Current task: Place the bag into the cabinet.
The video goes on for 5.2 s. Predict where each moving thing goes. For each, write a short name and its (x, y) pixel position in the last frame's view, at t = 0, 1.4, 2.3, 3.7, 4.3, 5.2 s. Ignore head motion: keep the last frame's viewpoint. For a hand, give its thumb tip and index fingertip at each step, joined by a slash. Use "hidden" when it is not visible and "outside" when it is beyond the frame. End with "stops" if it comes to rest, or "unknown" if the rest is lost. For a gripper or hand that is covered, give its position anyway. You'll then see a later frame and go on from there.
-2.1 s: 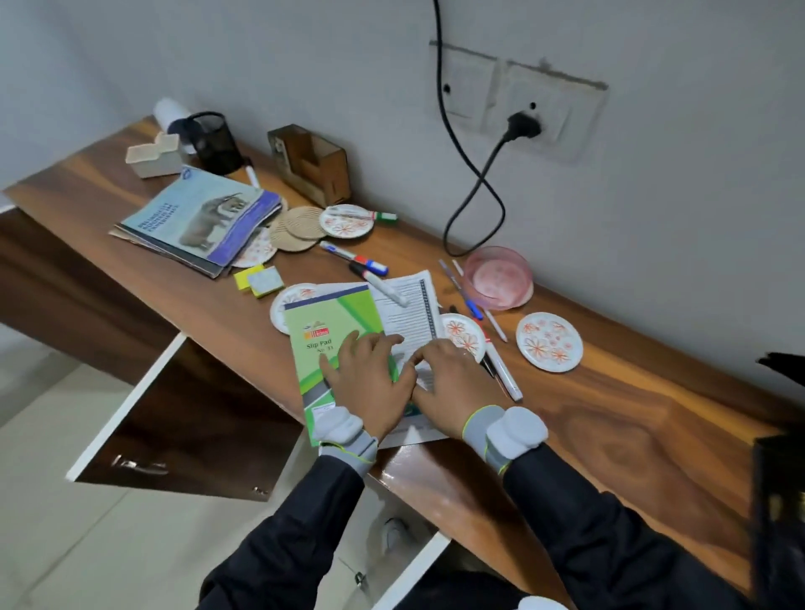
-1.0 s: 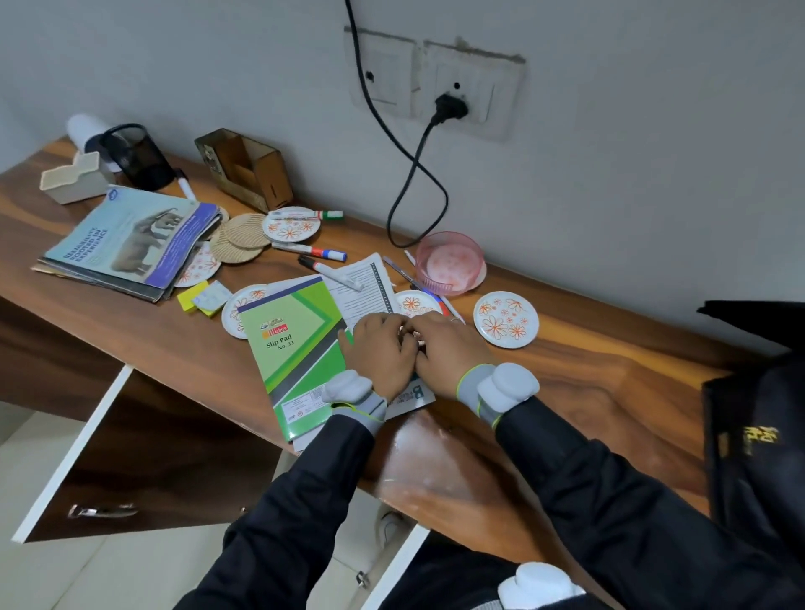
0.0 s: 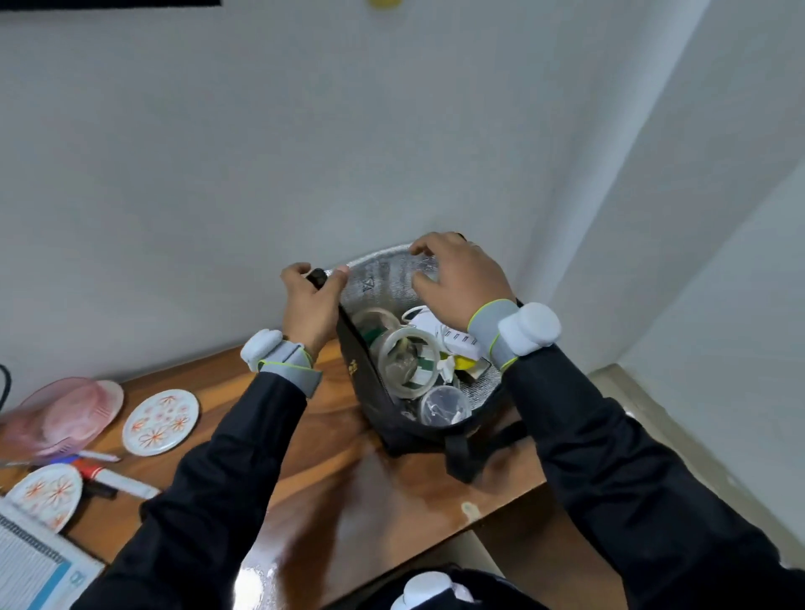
black insulated bag: (421, 358) (470, 379) (448, 361) (459, 351) (452, 377) (440, 377)
left hand: (343, 266)/(314, 268) (378, 331)/(392, 302) (335, 336)/(317, 303) (364, 386)/(370, 386) (392, 443)/(377, 451) (387, 411)/(387, 414)
right hand: (422, 272)/(416, 250) (412, 352)/(436, 359) (375, 330)/(378, 339) (334, 284)/(339, 288) (402, 428)/(391, 422) (414, 441)/(408, 439)

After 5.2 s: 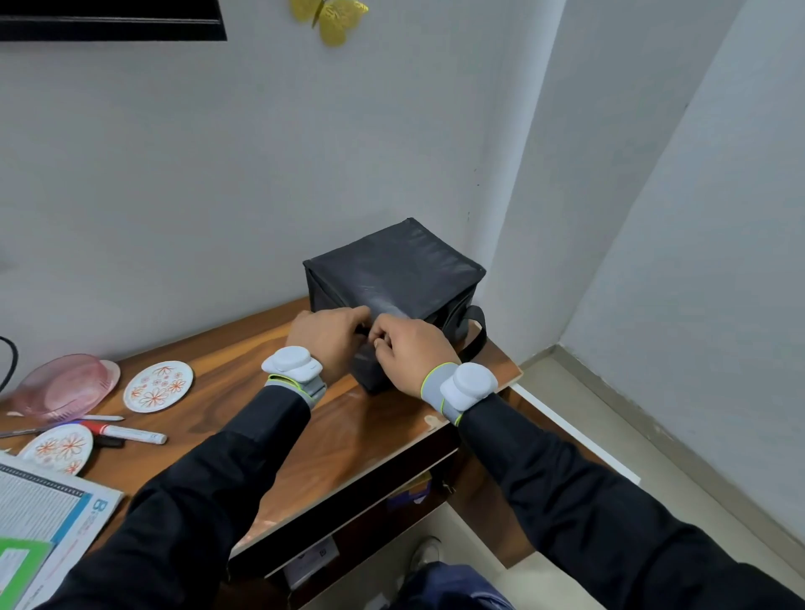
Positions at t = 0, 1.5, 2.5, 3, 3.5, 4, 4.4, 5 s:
black insulated bag: (394, 289) (399, 282) (406, 287) (403, 288) (397, 290) (399, 290) (400, 299) (384, 334)
left hand: (358, 330)/(358, 329) (400, 336)/(387, 333) (451, 310)/(444, 299) (476, 284)/(471, 284) (468, 284)/(463, 282) (480, 288)/(461, 293) (372, 292)/(339, 269) (363, 343)/(352, 344)
right hand: (380, 342)/(375, 343) (409, 341)/(412, 345) (496, 284)/(494, 285) (475, 267)/(475, 267) (438, 244)/(435, 246) (434, 234)/(426, 229) (431, 273)/(435, 237) (417, 327)/(432, 305)

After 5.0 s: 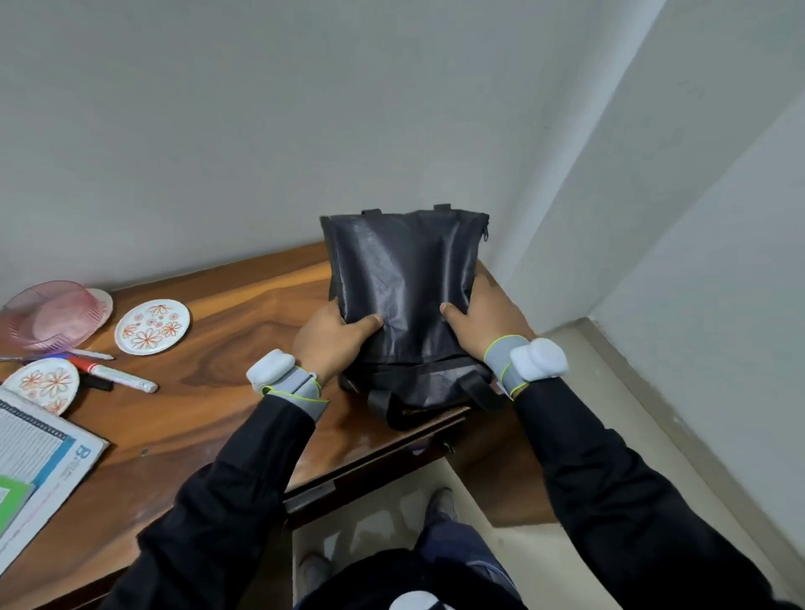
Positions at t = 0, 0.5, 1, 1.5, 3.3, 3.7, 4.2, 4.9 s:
black insulated bag: (405, 308) (437, 383) outside outside (439, 402) (437, 400) (435, 397) hidden
left hand: (378, 317)/(366, 314) (410, 384)/(405, 381) outside outside unknown
right hand: (445, 305)/(466, 278) (487, 385)/(499, 361) outside outside (422, 420)/(424, 409) unknown

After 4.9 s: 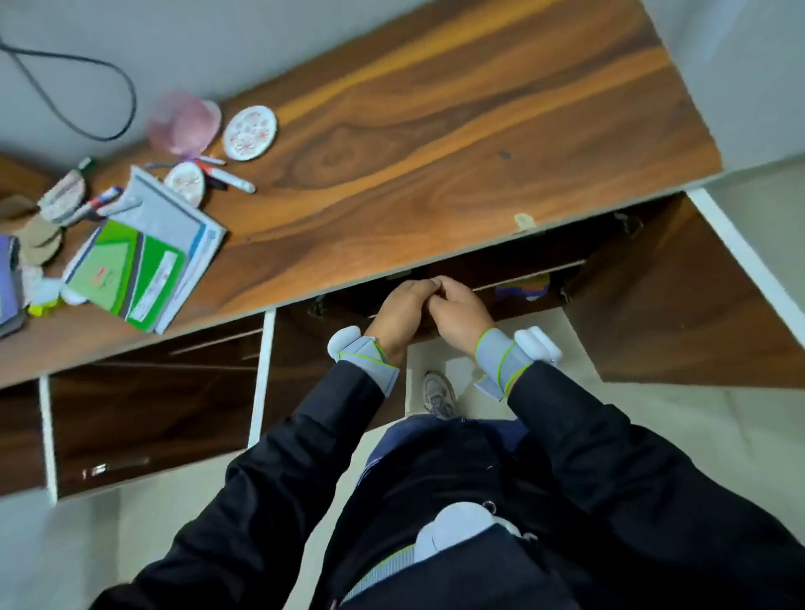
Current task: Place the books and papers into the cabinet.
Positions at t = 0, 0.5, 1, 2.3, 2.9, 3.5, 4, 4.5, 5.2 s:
green slip pad with papers: (141, 258) (141, 258) (141, 258) (141, 258) (117, 262) (116, 263) (121, 260) (140, 259) (106, 236)
left hand: (436, 286)/(447, 295) (297, 295)/(308, 311) (239, 239)/(246, 247) (182, 233)/(175, 238) (175, 218)/(145, 201) (171, 211)/(170, 201) (131, 263)/(106, 270) (137, 282)/(102, 299) (83, 247)/(43, 238)
right hand: (431, 300)/(417, 298) (309, 324)/(289, 330) (251, 275)/(225, 273) (162, 223)/(143, 212) (150, 216)/(148, 211) (174, 210)/(166, 205) (147, 249)/(139, 239) (158, 236)/(150, 214) (124, 226)/(146, 234)

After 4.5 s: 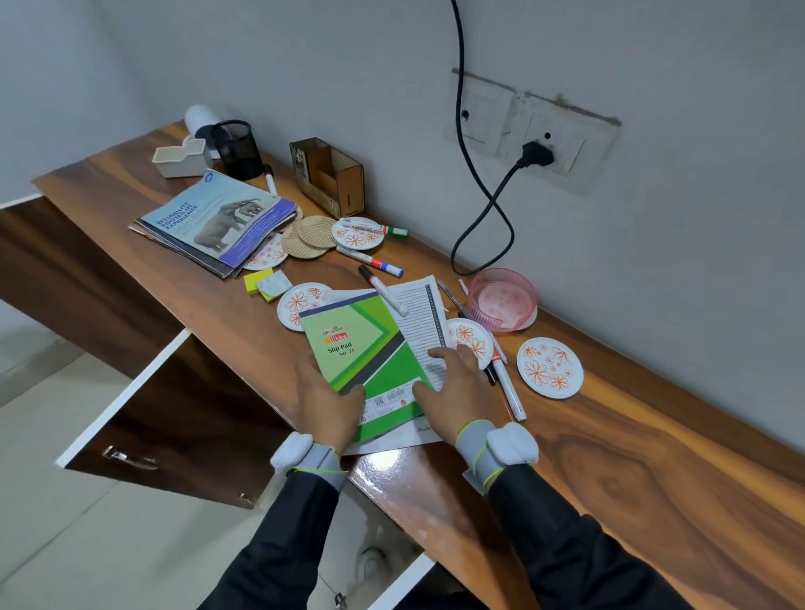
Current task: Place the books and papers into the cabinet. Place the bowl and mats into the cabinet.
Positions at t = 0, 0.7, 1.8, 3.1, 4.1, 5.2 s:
green slip pad with papers: (375, 358) (388, 341) (705, 467) (703, 544) stops
wooden cabinet door with white edge: (392, 585) (392, 585) (392, 585) (392, 585) outside outside
left hand: (360, 387)/(320, 362) (381, 361)/(371, 335) (724, 521)/(729, 469) (515, 568)/(506, 510) outside outside
right hand: (421, 383)/(429, 353) (413, 359)/(411, 367) (762, 514)/(751, 506) (508, 534)/(498, 508) outside outside

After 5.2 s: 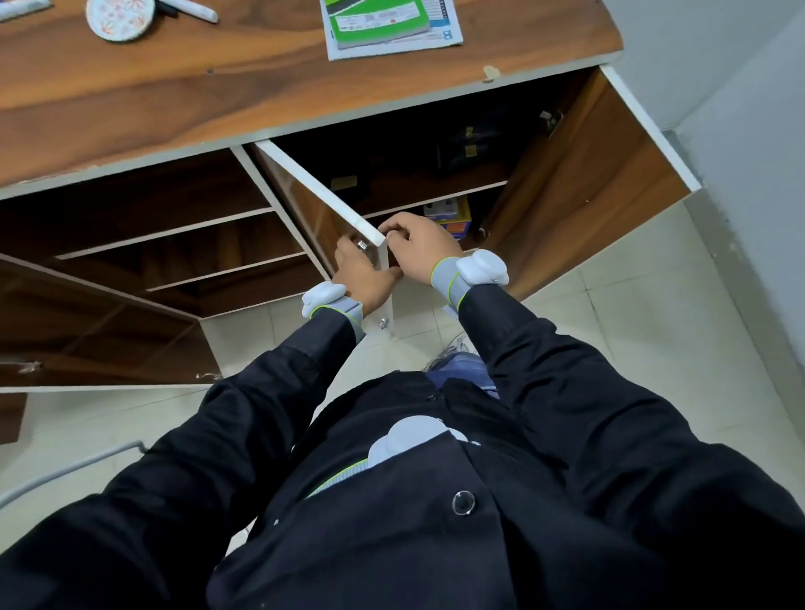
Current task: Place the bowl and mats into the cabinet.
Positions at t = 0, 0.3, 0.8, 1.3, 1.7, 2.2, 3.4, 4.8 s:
wooden cabinet door with white edge: (330, 233) (347, 212) (328, 192) (329, 208) stops
wooden cabinet door with white edge: (585, 186) (585, 186) (585, 186) (585, 186) (580, 192) (528, 182) (518, 100) hidden
left hand: (404, 266)/(359, 241) (433, 228)/(393, 208) (433, 160)/(407, 149) (510, 144)/(482, 122) (534, 159)/(515, 145) (501, 207)/(501, 195) (381, 168)/(377, 166) outside
right hand: (391, 235)/(382, 231) (437, 201)/(440, 198) (467, 143)/(467, 144) (518, 115)/(514, 117) (625, 161)/(655, 134) (543, 161)/(557, 162) (364, 163)/(364, 177) outside

